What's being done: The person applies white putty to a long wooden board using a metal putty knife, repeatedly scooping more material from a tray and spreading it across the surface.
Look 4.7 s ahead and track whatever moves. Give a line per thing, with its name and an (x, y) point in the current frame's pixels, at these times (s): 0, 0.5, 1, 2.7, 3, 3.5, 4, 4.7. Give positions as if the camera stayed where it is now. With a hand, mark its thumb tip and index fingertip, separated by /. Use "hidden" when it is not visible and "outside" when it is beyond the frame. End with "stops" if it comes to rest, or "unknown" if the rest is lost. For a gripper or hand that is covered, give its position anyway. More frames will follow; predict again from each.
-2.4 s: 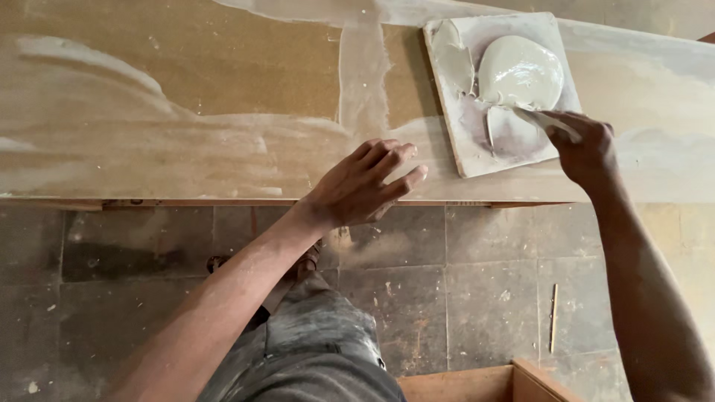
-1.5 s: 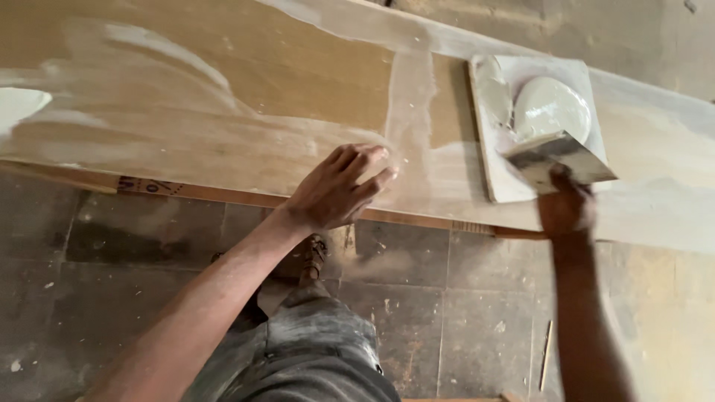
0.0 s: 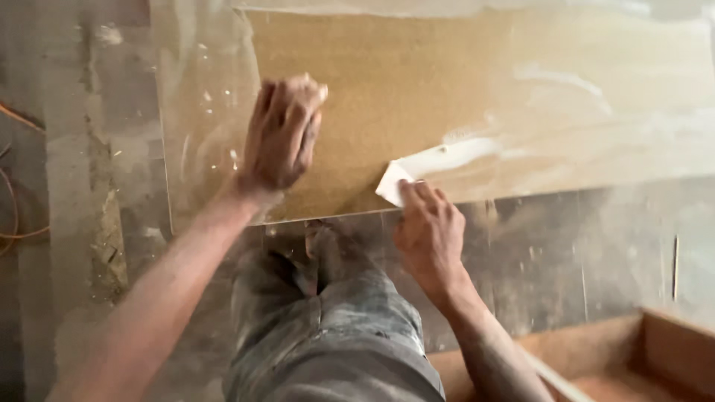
metal putty knife: (395, 185) (397, 235) (479, 192) (325, 255) (358, 258) (482, 210) (290, 290) (399, 248)
left hand: (317, 103)/(325, 89) (334, 125)/(349, 106) (349, 120)/(347, 113) (332, 87)/(329, 41) (340, 83)/(328, 82) (334, 84)/(321, 83) (332, 77)/(321, 75) (339, 84)/(337, 67)
right hand: (413, 213)/(408, 189) (421, 254)/(399, 228) (483, 205)/(488, 197) (349, 276)/(339, 249) (378, 266)/(368, 249) (487, 216)/(483, 208) (322, 302)/(311, 270) (432, 257)/(422, 235)

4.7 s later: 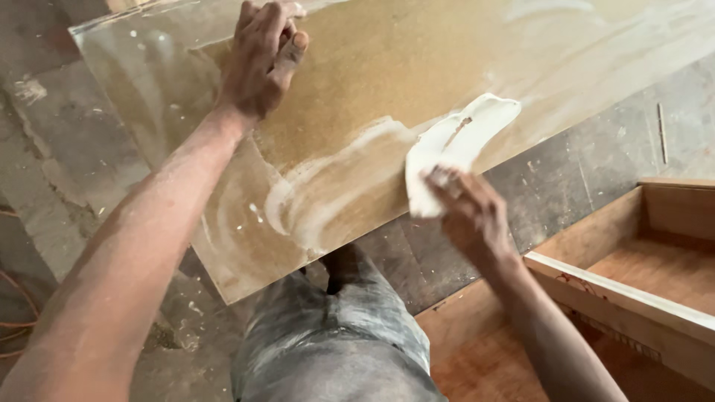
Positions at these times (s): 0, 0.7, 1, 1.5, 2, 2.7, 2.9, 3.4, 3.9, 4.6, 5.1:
metal putty knife: (426, 188) (398, 126) (294, 228) (392, 207) (571, 90) (334, 213) (319, 259) (450, 176) (401, 163) (489, 138) (413, 151)
left hand: (309, 32)/(301, 17) (307, 25)/(295, 8) (293, 18)/outside (314, 18)/(301, 16) (317, 28)/(310, 12) (316, 13)/(305, 15) (311, 9)/(300, 9) (301, 2)/outside (306, 3)/outside (307, 4)/outside outside
right hand: (463, 184)/(444, 165) (404, 131)/(416, 142) (328, 238)/(309, 220) (403, 219)/(398, 190) (579, 109)/(571, 101) (359, 238)/(338, 202) (349, 268)/(319, 237) (449, 187)/(457, 161) (414, 181)/(421, 160) (519, 164)/(505, 139) (429, 169)/(410, 150)

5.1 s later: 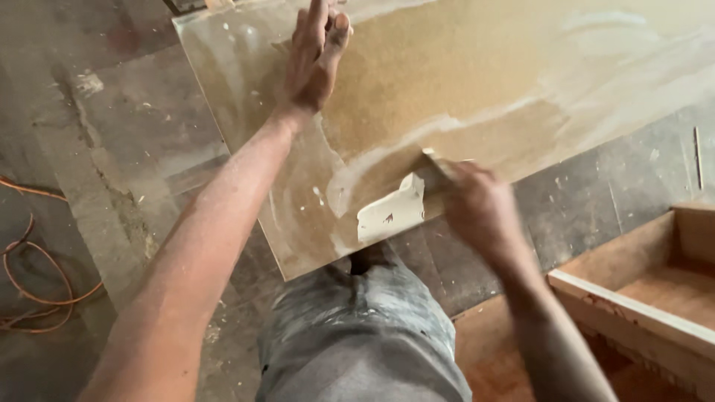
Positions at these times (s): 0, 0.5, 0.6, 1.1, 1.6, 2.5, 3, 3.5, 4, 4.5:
metal putty knife: (440, 166) (332, 249) (329, 259) (484, 179) (402, 166) (434, 154) outside outside (653, 3) (421, 68)
left hand: (348, 18)/(341, 16) (344, 12)/outside (342, 9)/outside (259, 72)/(263, 44) (273, 63)/(281, 39) (311, 8)/outside outside outside outside (289, 0)/outside
right hand: (455, 185)/(438, 165) (350, 277)/(335, 237) (354, 279)/(332, 243) (493, 186)/(500, 177) (430, 174)/(398, 155) (435, 177)/(421, 163) outside outside (669, 9)/outside (426, 69)/(424, 54)

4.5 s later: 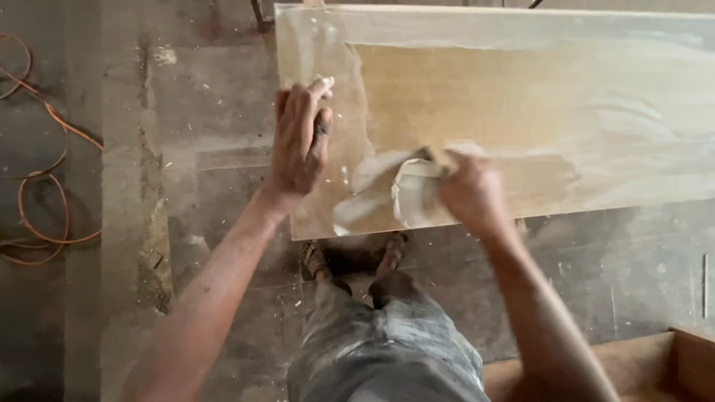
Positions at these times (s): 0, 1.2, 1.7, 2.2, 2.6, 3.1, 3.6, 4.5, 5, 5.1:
metal putty knife: (439, 161) (499, 179) (335, 253) (563, 194) (568, 195) (594, 229) (541, 196) (346, 174) (486, 174) (484, 159)
left hand: (323, 107)/(330, 80) (303, 138)/(306, 117) (266, 118)/(257, 76) (383, 232)/(400, 225) (364, 231)/(364, 200) (296, 203)/(296, 173) (298, 208)/(304, 177) (269, 199)/(276, 177) (264, 199)/(271, 175) (264, 199)/(269, 175)
right hand: (443, 164)/(445, 148) (502, 177)/(501, 165) (357, 274)/(345, 242) (567, 200)/(557, 180) (573, 200)/(568, 182) (601, 236)/(591, 215) (536, 218)/(539, 203) (371, 193)/(381, 184) (483, 185)/(488, 164) (482, 170)/(490, 150)

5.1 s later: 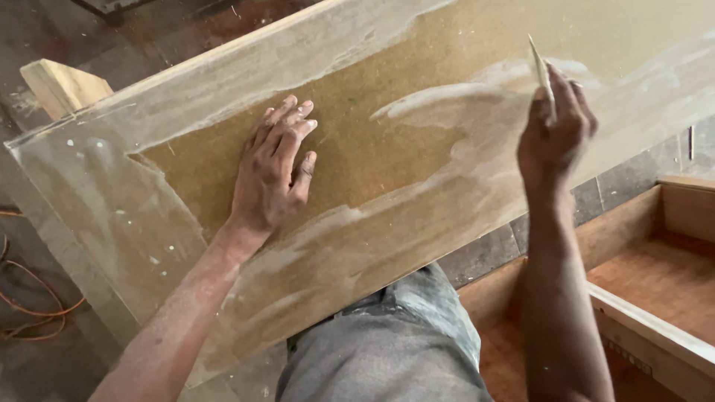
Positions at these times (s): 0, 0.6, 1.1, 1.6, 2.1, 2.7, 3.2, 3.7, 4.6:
metal putty knife: (543, 78) (538, 86) (430, 121) (423, 130) (403, 118) (655, 154) (698, 108) (709, 57) (468, 63)
left hand: (308, 155)/(311, 126) (325, 155)/(325, 122) (329, 148)/(331, 109) (342, 152)/(347, 118) (355, 146)/(358, 111) (346, 150)/(346, 111) (381, 113)/(381, 77) (415, 109)/(407, 68) (434, 106)/(418, 64)
right hand: (540, 92)/(550, 68) (544, 98)/(547, 86) (459, 145)/(443, 114) (451, 145)/(444, 116) (421, 144)/(422, 123) (667, 163)/(656, 148) (698, 113)/(693, 97) (703, 71)/outside (505, 47)/(494, 58)

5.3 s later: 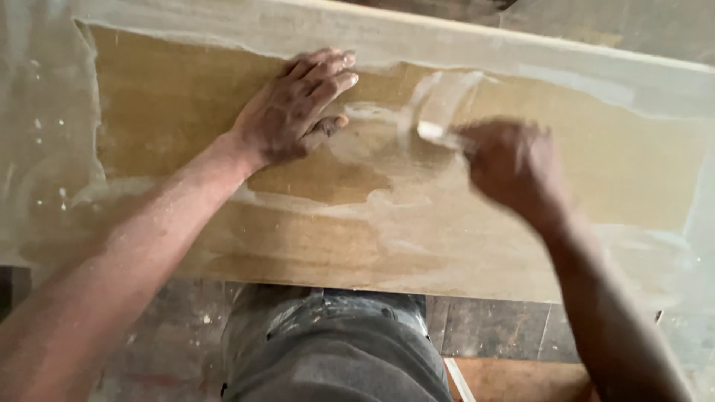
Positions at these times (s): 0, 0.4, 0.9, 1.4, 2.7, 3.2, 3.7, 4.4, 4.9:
metal putty knife: (445, 137) (473, 245) (698, 278) outside outside outside outside (609, 275) (556, 271)
left hand: (349, 120)/(352, 76) (336, 121)/(343, 79) (303, 128)/(306, 84) (276, 126)/(275, 87) (285, 130)/(296, 89) (362, 120)/(367, 90) (382, 131)/(392, 107) (248, 214)/(260, 176) (329, 332)/(321, 300)
right hand: (478, 134)/(461, 135) (476, 258)/(474, 236) (685, 297)/(688, 287) outside outside outside outside (610, 290)/(622, 270) (559, 287)/(568, 262)

